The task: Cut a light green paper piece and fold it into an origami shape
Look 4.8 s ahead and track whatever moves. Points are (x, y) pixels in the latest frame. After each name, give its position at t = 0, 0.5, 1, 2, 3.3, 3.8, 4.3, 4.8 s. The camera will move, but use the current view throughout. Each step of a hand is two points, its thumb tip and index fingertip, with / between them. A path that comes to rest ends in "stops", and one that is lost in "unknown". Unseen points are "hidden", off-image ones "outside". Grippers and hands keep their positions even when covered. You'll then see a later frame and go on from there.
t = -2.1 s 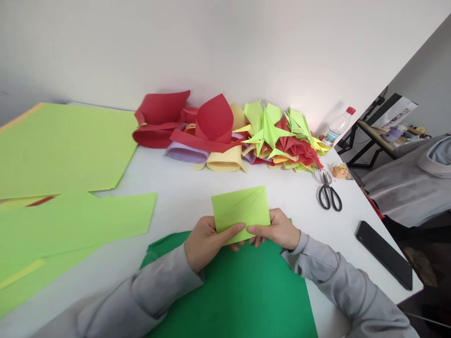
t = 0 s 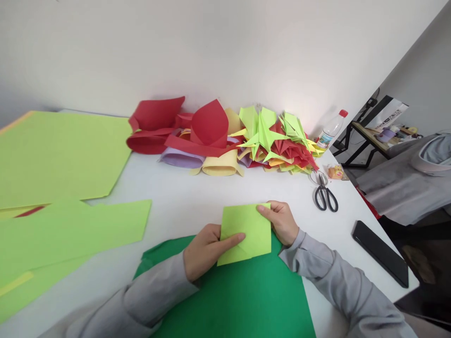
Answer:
light green folded origami paper: (245, 232) (245, 231) (238, 245) (241, 236) (228, 204) (235, 208) (235, 211) (229, 223)
left hand: (250, 237)/(247, 247) (245, 228)/(246, 240) (246, 230)/(245, 235) (238, 227)/(237, 227) (246, 231)/(242, 235) (228, 208)/(224, 211) (222, 205)/(212, 210) (230, 216)/(228, 207)
right hand: (258, 208)/(258, 215) (259, 207)/(259, 215) (244, 232)/(249, 229) (265, 214)/(269, 216) (240, 236)/(246, 240) (240, 242)/(249, 245) (243, 245)/(251, 249) (236, 263)/(251, 259)

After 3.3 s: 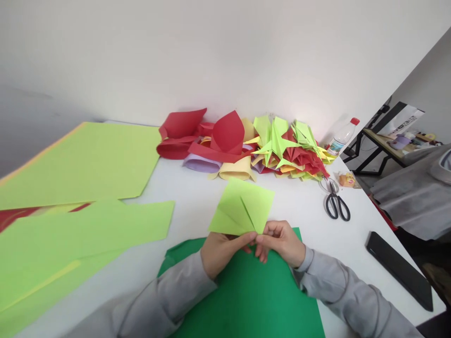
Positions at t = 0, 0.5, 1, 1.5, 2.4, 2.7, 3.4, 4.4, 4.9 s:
light green folded origami paper: (243, 208) (249, 212) (249, 215) (244, 226) (253, 209) (243, 231) (257, 253) (252, 262) (252, 263)
left hand: (260, 235)/(256, 239) (243, 212)/(239, 214) (238, 209)/(228, 213) (245, 220)/(243, 211) (231, 206)/(225, 207) (233, 202)/(232, 209) (252, 237)/(255, 228) (241, 235)/(251, 236) (243, 235)/(244, 242)
right hand: (254, 240)/(259, 244) (254, 246)/(262, 250) (257, 249)/(263, 253) (250, 266)/(263, 264) (282, 217)/(276, 219) (264, 247)/(269, 261) (265, 234)/(268, 236) (268, 237)/(261, 239) (272, 238)/(263, 240)

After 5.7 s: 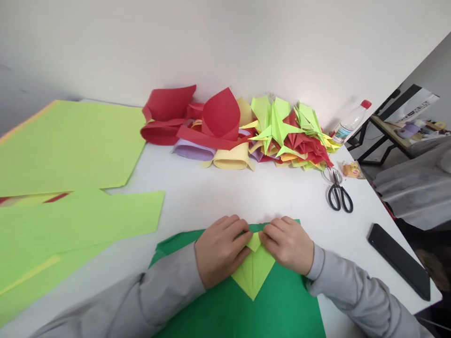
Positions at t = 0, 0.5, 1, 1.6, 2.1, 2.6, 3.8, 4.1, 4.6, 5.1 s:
light green folded origami paper: (253, 264) (254, 259) (253, 257) (261, 257) (261, 257) (262, 259) (253, 261) (255, 263) stops
left hand: (251, 240)/(251, 239) (254, 269)/(258, 253) (251, 273)/(255, 260) (245, 264)/(261, 245) (246, 262)/(263, 248) (254, 265)/(261, 253) (252, 266)/(259, 248) (249, 266)/(252, 248) (247, 263)/(251, 249) (248, 245)/(247, 244)
right hand: (261, 237)/(265, 242) (266, 235)/(262, 233) (273, 235)/(265, 236) (274, 235)/(270, 212) (269, 234)/(268, 205) (269, 228)/(268, 205) (261, 245)/(256, 239) (263, 246)/(257, 241) (263, 245)/(259, 242) (256, 249)/(262, 241)

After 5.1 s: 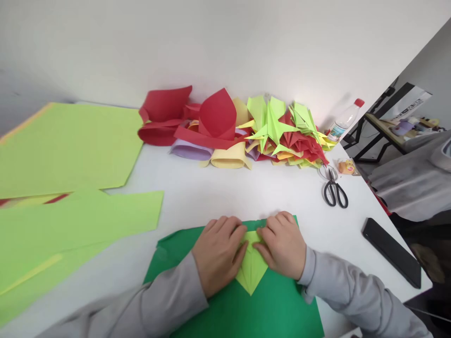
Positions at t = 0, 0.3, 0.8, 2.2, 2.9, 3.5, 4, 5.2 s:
light green folded origami paper: (252, 260) (251, 259) (251, 262) (253, 265) (255, 260) (255, 269) (253, 271) (248, 294)
left hand: (245, 240)/(245, 239) (243, 239)/(245, 238) (247, 238)/(247, 251) (249, 237)/(223, 250) (248, 236)/(241, 250) (251, 244)/(246, 259) (252, 247)/(240, 262) (253, 261)/(244, 275)
right hand: (254, 244)/(259, 237) (254, 243)/(259, 235) (252, 246)/(263, 241) (258, 240)/(256, 247) (260, 236)/(258, 240) (256, 244)/(254, 247) (252, 249)/(263, 255) (259, 264)/(266, 268)

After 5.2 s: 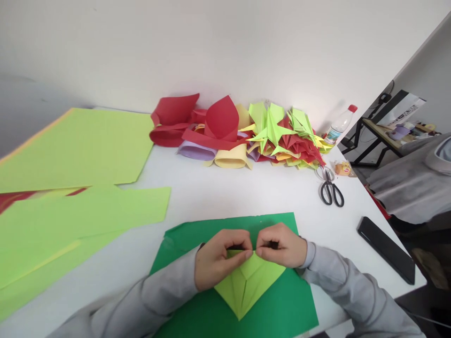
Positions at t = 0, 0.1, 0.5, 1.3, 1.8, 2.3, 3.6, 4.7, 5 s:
light green folded origami paper: (247, 279) (245, 279) (241, 274) (248, 277) (269, 264) (262, 264) (252, 258) (252, 230) (248, 236)
left hand: (252, 250)/(243, 262) (251, 249)/(243, 262) (248, 243)/(238, 256) (254, 248)/(247, 260) (242, 243)/(230, 254) (249, 236)/(232, 251) (250, 239)/(253, 238) (244, 216)/(238, 216) (242, 219)/(232, 216)
right hand: (257, 254)/(264, 258) (261, 253)/(266, 257) (266, 248)/(271, 249) (256, 252)/(262, 258) (271, 238)/(278, 241) (266, 239)/(279, 241) (256, 230)/(259, 245) (263, 234)/(256, 234) (269, 230)/(258, 234)

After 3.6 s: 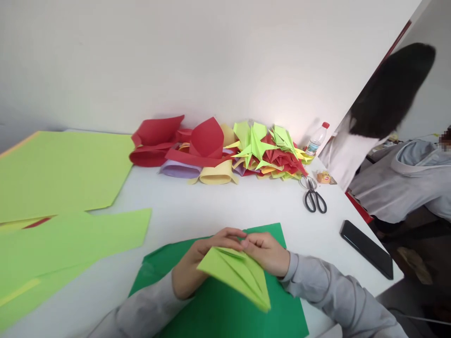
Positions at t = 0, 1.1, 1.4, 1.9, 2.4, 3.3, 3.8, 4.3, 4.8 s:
light green folded origami paper: (238, 272) (237, 244) (234, 250) (239, 263) (239, 268) (245, 229) (244, 231) stops
left hand: (235, 253)/(239, 251) (228, 230)/(223, 231) (227, 233)/(217, 232) (235, 242)/(232, 227) (238, 245)/(235, 235) (235, 255)/(237, 250) (235, 256)/(236, 257) (232, 271)/(244, 264) (233, 274)/(245, 271)
right hand: (241, 243)/(246, 259) (248, 246)/(243, 248) (254, 241)/(245, 248) (246, 241)/(246, 246) (242, 244)/(245, 247) (257, 230)/(254, 220) (268, 243)/(252, 240) (255, 228)/(257, 225) (254, 227)/(259, 218)

